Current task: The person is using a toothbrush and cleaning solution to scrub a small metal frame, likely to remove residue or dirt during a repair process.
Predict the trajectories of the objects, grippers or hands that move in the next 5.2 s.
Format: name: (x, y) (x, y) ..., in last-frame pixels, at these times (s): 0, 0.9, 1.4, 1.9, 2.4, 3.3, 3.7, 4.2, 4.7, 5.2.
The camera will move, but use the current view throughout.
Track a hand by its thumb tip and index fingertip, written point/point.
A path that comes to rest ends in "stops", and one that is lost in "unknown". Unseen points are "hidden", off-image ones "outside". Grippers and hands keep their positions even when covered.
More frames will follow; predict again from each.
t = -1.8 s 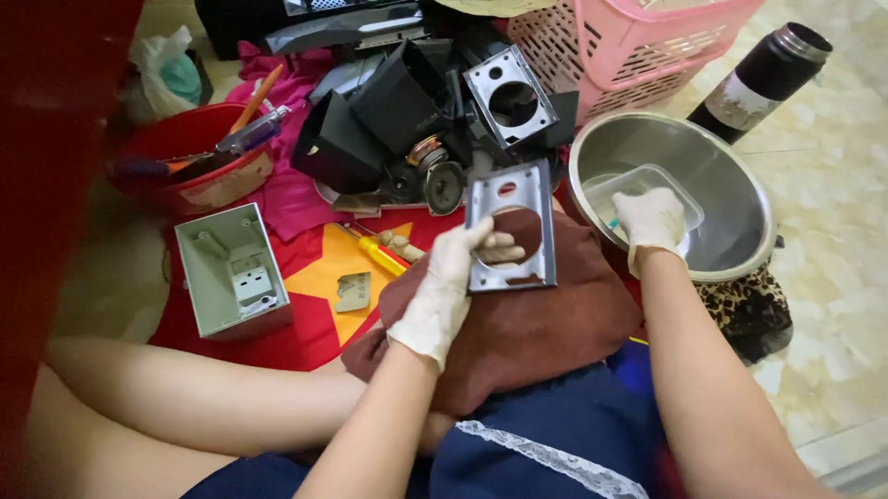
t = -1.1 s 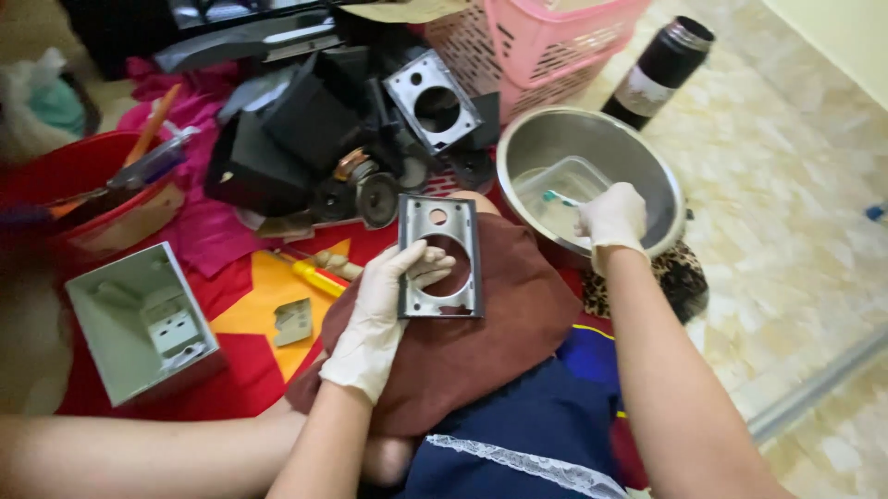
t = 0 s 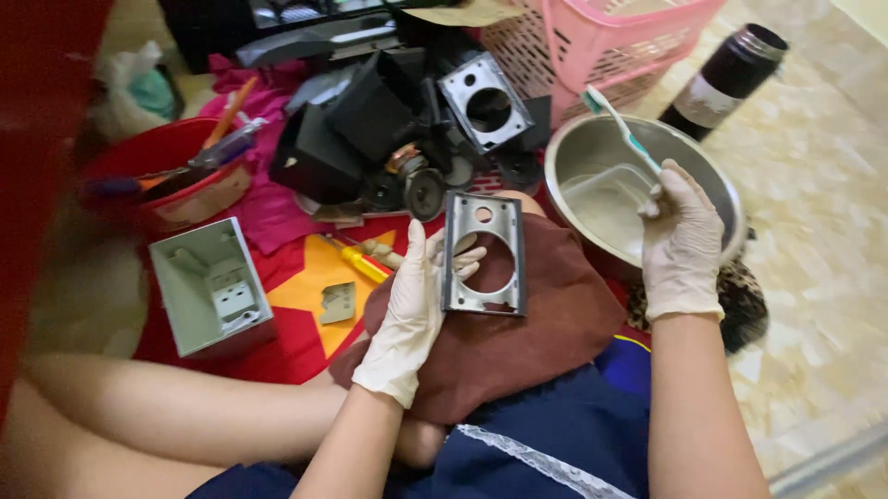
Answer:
silver speaker frame with black rim: (484, 255) (470, 262) (470, 264) (439, 294) (421, 280) (425, 284) (420, 280) (410, 283) stops
teal and white toothbrush: (630, 139) (525, 224) (521, 225) (479, 227) (464, 216) (464, 258) (467, 237) (454, 247) (454, 247) (463, 250)
left hand: (412, 219)/(453, 225) (428, 246)/(443, 235) (440, 252)/(444, 236) (417, 307)/(391, 289) (397, 290)/(377, 250) (427, 346)/(387, 250) (421, 341)/(385, 247) (413, 337)/(377, 246) stops
right hand: (662, 168)/(669, 162) (582, 176)/(558, 196) (578, 176)/(557, 197) (519, 153)/(508, 186) (507, 183)/(525, 171) (479, 176)/(480, 212) (486, 176)/(492, 181) (469, 172)/(470, 204) (470, 174)/(469, 209) (469, 175)/(478, 205)

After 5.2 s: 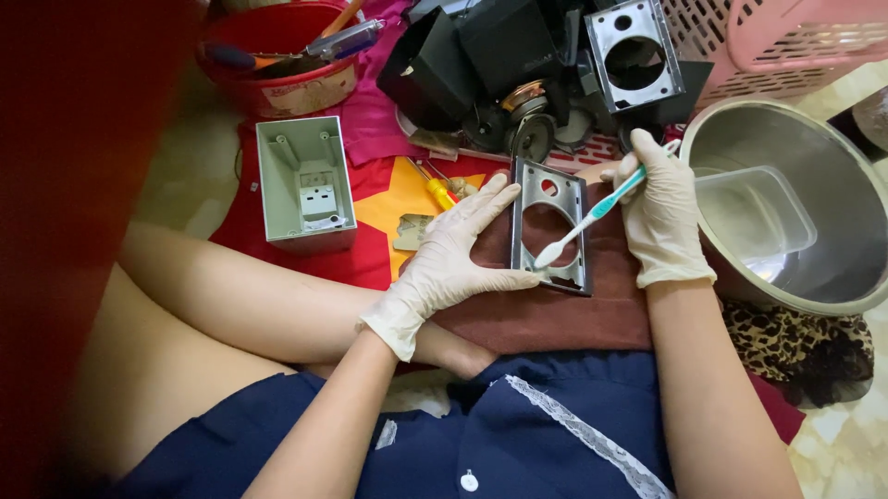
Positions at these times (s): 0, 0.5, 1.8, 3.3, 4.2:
silver speaker frame with black rim: (549, 226) (556, 218) (551, 207) (540, 206) (531, 239)
teal and white toothbrush: (602, 208) (607, 207) (613, 195) (610, 184) (569, 212)
left hand: (537, 284)/(517, 181) (522, 258)/(507, 190) (508, 223)/(497, 203) (472, 173)/(469, 188) (469, 188)/(474, 187)
right hand: (640, 125)/(639, 162) (651, 140)/(671, 123) (664, 127)/(666, 131) (674, 137)/(695, 121) (611, 146)/(597, 173)

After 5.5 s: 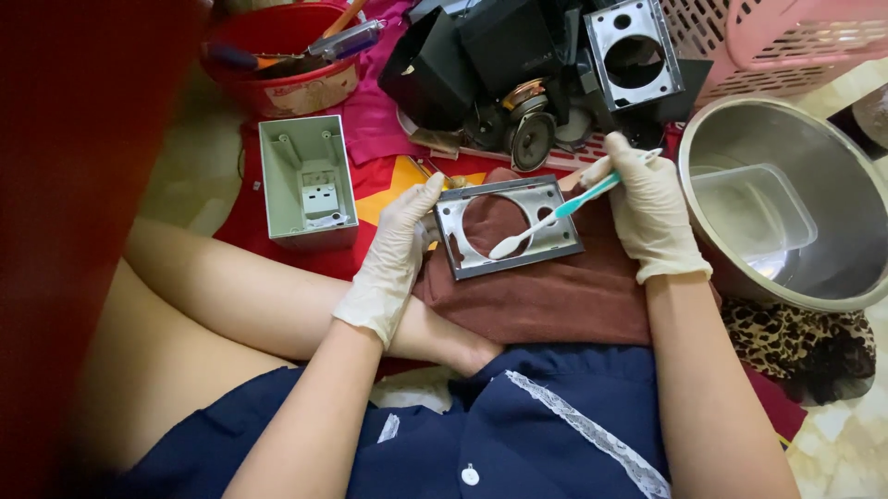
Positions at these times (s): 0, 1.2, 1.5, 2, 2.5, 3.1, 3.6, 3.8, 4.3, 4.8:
silver speaker frame with black rim: (508, 226) (495, 223) (495, 227) (494, 226) stops
teal and white toothbrush: (568, 208) (607, 184) (604, 195) (602, 201) (595, 194) (594, 174) (597, 181) (609, 193) (607, 168) (611, 184)
left hand: (440, 172)/(445, 185) (417, 181)/(420, 195) (418, 182)/(420, 196) (414, 180)/(417, 195) (414, 176)/(416, 188) (414, 177)/(414, 190) (413, 178)/(412, 191) (414, 178)/(414, 191) (414, 188)/(413, 204) (413, 185)/(414, 200)
right hand: (617, 134)/(605, 170) (668, 119)/(658, 151) (659, 123)/(639, 162) (647, 132)/(651, 133) (646, 134)/(677, 120) (662, 117)/(641, 148) (672, 123)/(667, 118) (683, 119)/(657, 126) (710, 120)/(652, 149) (712, 116)/(652, 157)

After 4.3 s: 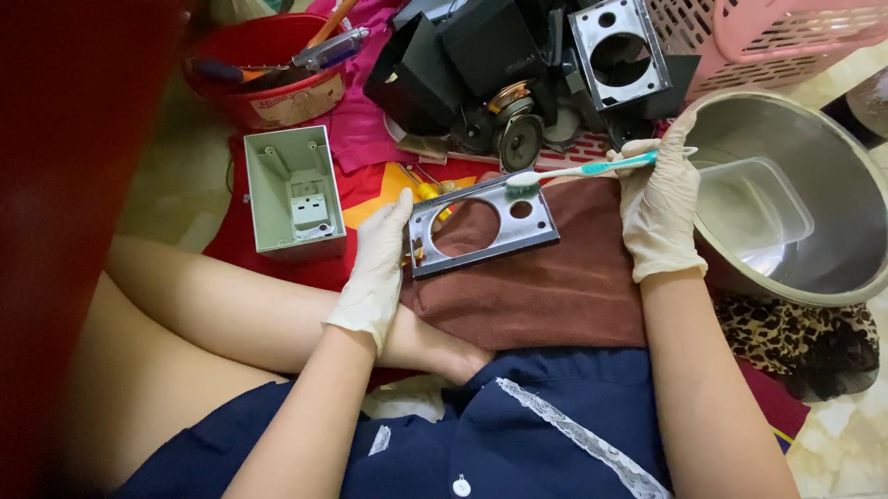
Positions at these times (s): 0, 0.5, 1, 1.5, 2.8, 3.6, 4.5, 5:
teal and white toothbrush: (595, 168) (600, 184) (600, 180) (581, 171) (536, 181) (553, 173) (525, 181) (519, 185)
left hand: (404, 193)/(405, 209) (404, 191)/(406, 205) (403, 190)/(405, 204) (403, 187)/(405, 203) (409, 182)/(414, 203) (413, 183)/(417, 206) stops
right hand: (695, 117)/(640, 147) (697, 113)/(640, 156) (696, 113)/(640, 155) (668, 111)/(626, 146) (583, 132)/(572, 167) (622, 116)/(599, 161) (569, 131)/(564, 181) (553, 141)/(564, 176)

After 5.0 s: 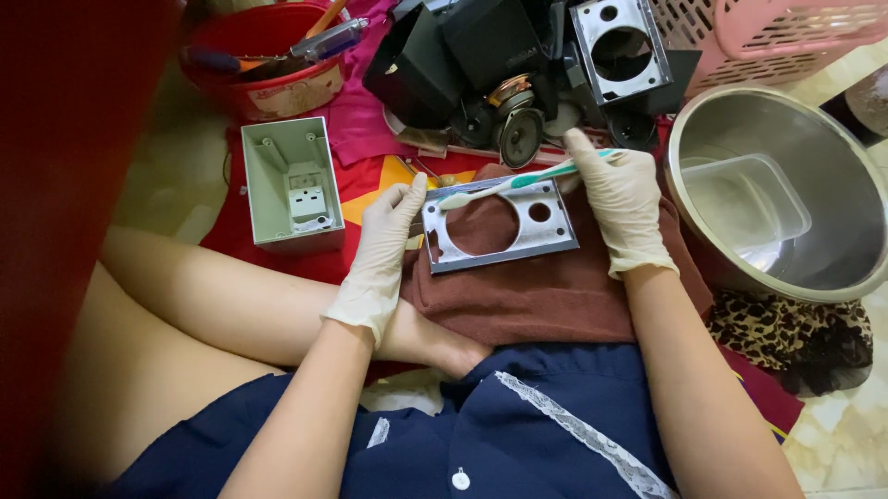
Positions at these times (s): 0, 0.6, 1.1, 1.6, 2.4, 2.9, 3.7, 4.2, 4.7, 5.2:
teal and white toothbrush: (523, 180) (522, 190) (543, 171) (550, 168) (556, 171) (556, 176) (534, 198) (559, 198) (544, 178) (567, 158)
right hand: (558, 136)/(568, 172) (566, 134)/(565, 181) (603, 122)/(589, 167) (610, 118)/(600, 164) (614, 115)/(607, 159) (616, 117)/(610, 158) (569, 143)/(552, 151) (594, 124)/(570, 141) (598, 122)/(574, 140) (602, 86)/(587, 123)

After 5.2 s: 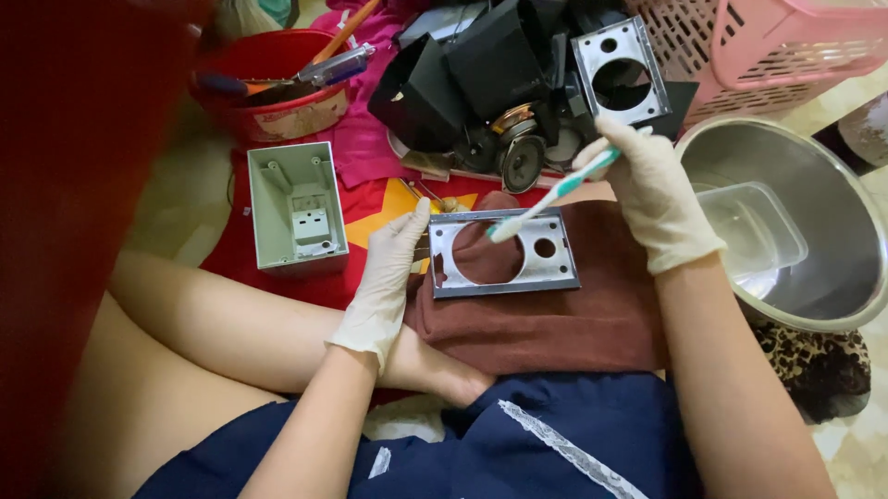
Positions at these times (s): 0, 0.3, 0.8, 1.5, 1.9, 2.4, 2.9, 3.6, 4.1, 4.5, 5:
teal and white toothbrush: (568, 186) (538, 182) (519, 201) (515, 195) (513, 198) (514, 191) (516, 190) (516, 198) (521, 183) (523, 193) (526, 184)
right hand: (602, 118)/(586, 152) (566, 113)/(550, 151) (538, 132)/(525, 162) (537, 130)/(524, 165) (536, 132)/(523, 168) (540, 129)/(528, 163) (542, 127)/(530, 160) (542, 127)/(529, 163) (546, 119)/(539, 163) (548, 120)/(536, 158) (554, 117)/(544, 157)

